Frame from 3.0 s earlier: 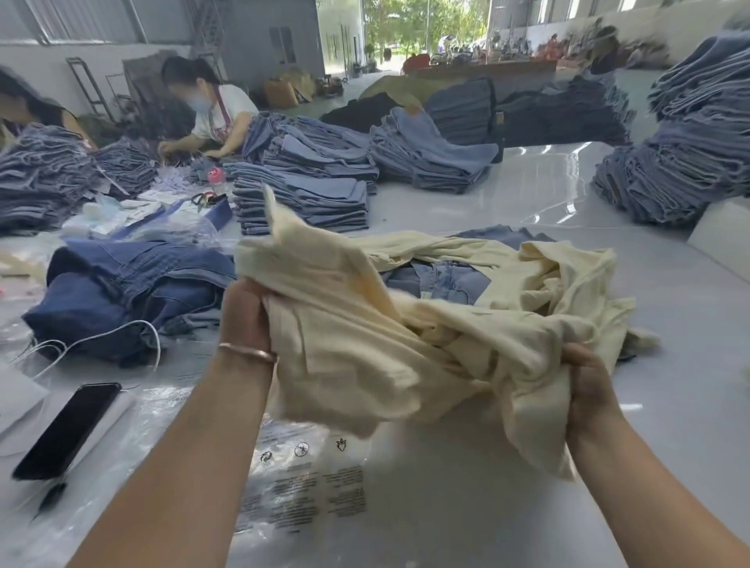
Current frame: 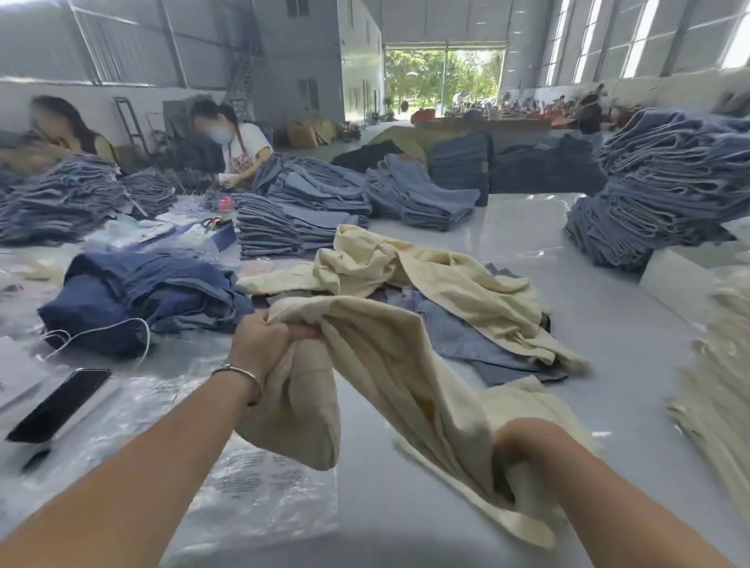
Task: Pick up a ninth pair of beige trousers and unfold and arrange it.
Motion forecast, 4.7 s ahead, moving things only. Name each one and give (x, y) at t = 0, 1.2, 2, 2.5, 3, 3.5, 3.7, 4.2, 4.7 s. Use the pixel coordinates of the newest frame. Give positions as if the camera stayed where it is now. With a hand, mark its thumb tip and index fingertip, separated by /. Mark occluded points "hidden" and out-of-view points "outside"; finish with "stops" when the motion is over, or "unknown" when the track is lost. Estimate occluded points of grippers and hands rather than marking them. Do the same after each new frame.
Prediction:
beige trousers: (422, 392) (322, 435) (291, 418) (320, 426) (317, 450) (297, 382) (311, 383) (338, 404) (311, 440)
left hand: (319, 333)/(307, 321) (214, 418)/(208, 410) (152, 413)/(165, 409) (114, 454)/(138, 469) (207, 398)/(194, 384) (206, 346)/(196, 355) (200, 336)/(186, 325) (187, 421)/(214, 393) (125, 472)/(133, 480)
right hand: (491, 468)/(494, 456) (299, 396)/(298, 397) (256, 482)/(258, 468) (255, 476)/(254, 472) (302, 378)/(308, 371) (318, 308)/(311, 307) (299, 307)/(302, 291) (265, 444)/(290, 416) (261, 551)/(288, 524)

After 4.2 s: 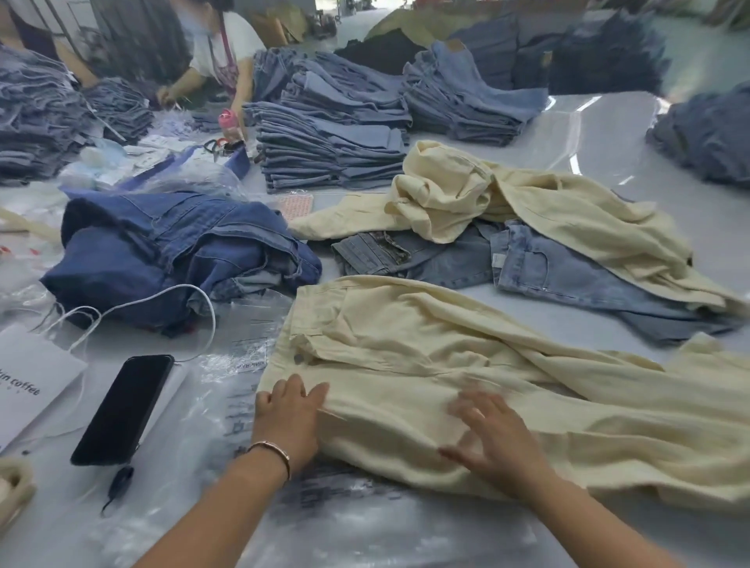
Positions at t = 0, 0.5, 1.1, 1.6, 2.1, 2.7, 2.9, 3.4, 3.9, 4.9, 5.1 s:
beige trousers: (516, 392) (513, 450) (495, 423) (573, 426) (659, 465) (628, 483) (630, 480) (596, 451) (707, 461) (556, 414) (566, 418)
left hand: (308, 421)/(328, 380) (258, 500)/(277, 512) (383, 513)/(414, 498) outside outside outside (749, 477)/(729, 436) outside/(749, 433) outside (472, 398)/(475, 386) (469, 389)/(466, 388)
right hand: (436, 451)/(442, 405) outside/(512, 559) (720, 498)/(719, 463) outside outside outside outside outside outside outside outside

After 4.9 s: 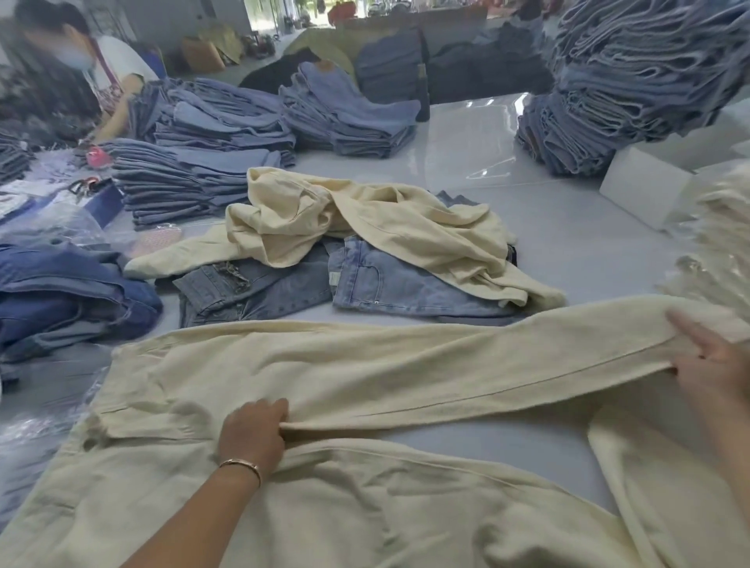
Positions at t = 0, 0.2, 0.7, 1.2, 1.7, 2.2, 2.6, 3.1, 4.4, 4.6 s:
beige trousers: (340, 433) (352, 436) (401, 442) (421, 455) (416, 443) (406, 438) (395, 435) (392, 410) (318, 424) (321, 421)
left hand: (269, 429)/(281, 414) (268, 419)/(274, 417) (379, 402)/(382, 388) (572, 493)/(545, 493) (536, 473)/(524, 422) (363, 326)/(363, 314) (378, 336)/(375, 330) (369, 307)/(352, 276) (107, 376)/(111, 359) (136, 355)/(131, 351)
right hand: (657, 365)/(668, 323) (694, 436)/(662, 387) (673, 462)/(677, 398) outside (706, 529)/(743, 468) (556, 363)/(552, 337) (566, 348)/(551, 331) (582, 292)/(604, 258) (306, 348)/(316, 321) (322, 342)/(323, 317)

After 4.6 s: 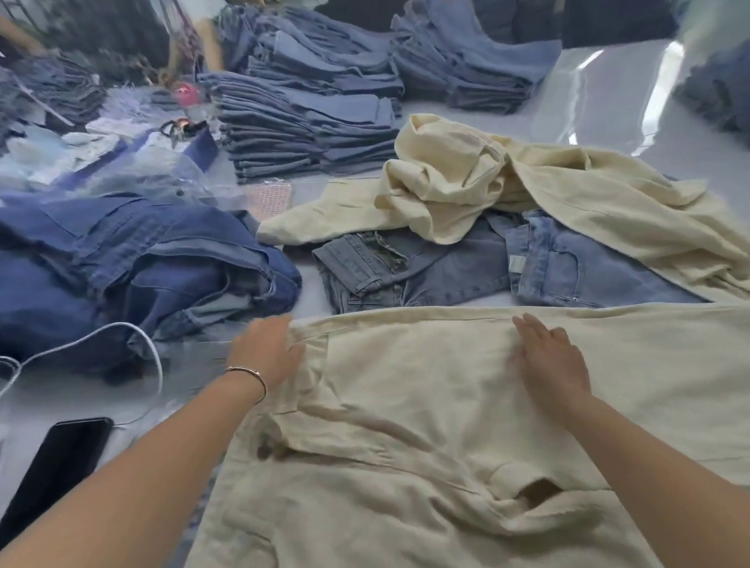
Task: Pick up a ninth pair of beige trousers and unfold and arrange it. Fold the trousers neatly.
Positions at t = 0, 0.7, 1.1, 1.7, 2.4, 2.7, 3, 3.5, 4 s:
beige trousers: (562, 457) (556, 472) outside outside outside outside outside outside outside
left hand: (299, 342)/(290, 335) (256, 339)/(265, 338) (159, 480)/(177, 471) outside outside outside outside outside outside
right hand: (526, 347)/(518, 314) (621, 344)/(615, 341) outside outside outside outside outside outside outside

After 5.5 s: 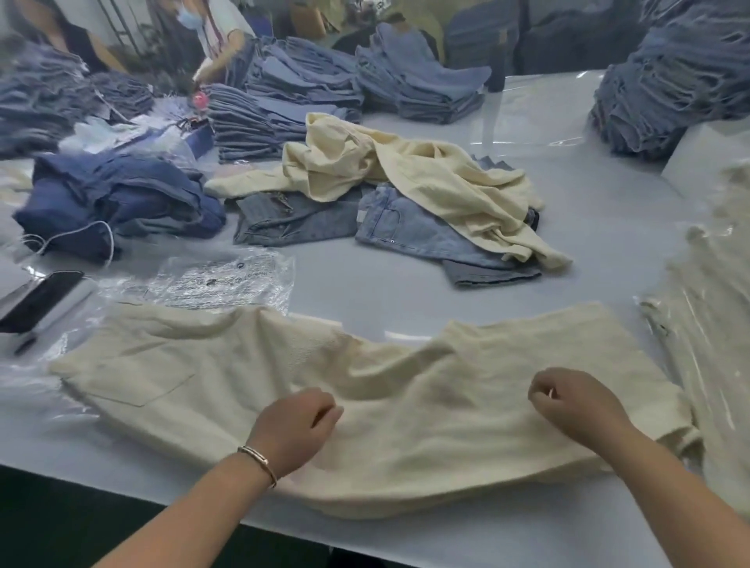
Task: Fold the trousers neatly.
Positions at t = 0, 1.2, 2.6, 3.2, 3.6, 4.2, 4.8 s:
beige trousers: (381, 410) (364, 347) (360, 362) (386, 363) (406, 354) (413, 342) (426, 356)
left hand: (339, 404)/(326, 422) (312, 258)/(305, 257) (314, 355)/(311, 324) (561, 427)/(567, 390) (692, 422)/(670, 408) (687, 385)/(658, 383) (561, 346)/(553, 325)
right hand: (540, 393)/(532, 401) (554, 296)/(548, 296) (540, 461)/(516, 432) (684, 502)/(673, 479) (696, 455)/(698, 482) (702, 411)/(697, 414) (716, 456)/(715, 453)

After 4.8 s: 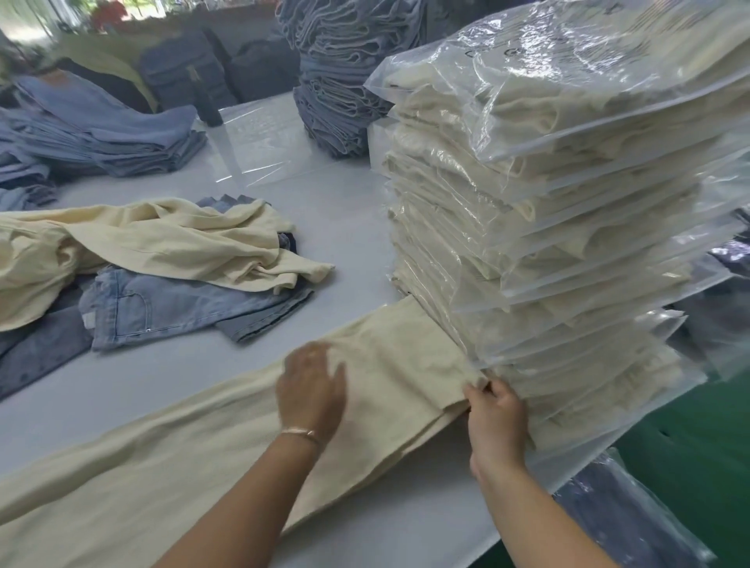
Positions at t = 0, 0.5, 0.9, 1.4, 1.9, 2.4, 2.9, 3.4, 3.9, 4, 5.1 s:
beige trousers: (211, 463) (221, 467) (196, 476) (190, 477) outside outside outside outside outside outside outside
left hand: (340, 360)/(328, 343) (227, 431)/(206, 401) (321, 382)/(301, 348) (411, 339)/(396, 351) (180, 366)/(184, 355) (6, 514)/(22, 496) outside outside outside outside outside
right hand: (465, 382)/(462, 383) (458, 396)/(457, 404) (443, 386)/(440, 375) (421, 394)/(423, 377) (86, 491)/(79, 437) (76, 513)/(107, 445) (76, 554)/(145, 483) outside outside/(56, 546) outside/(68, 536) outside

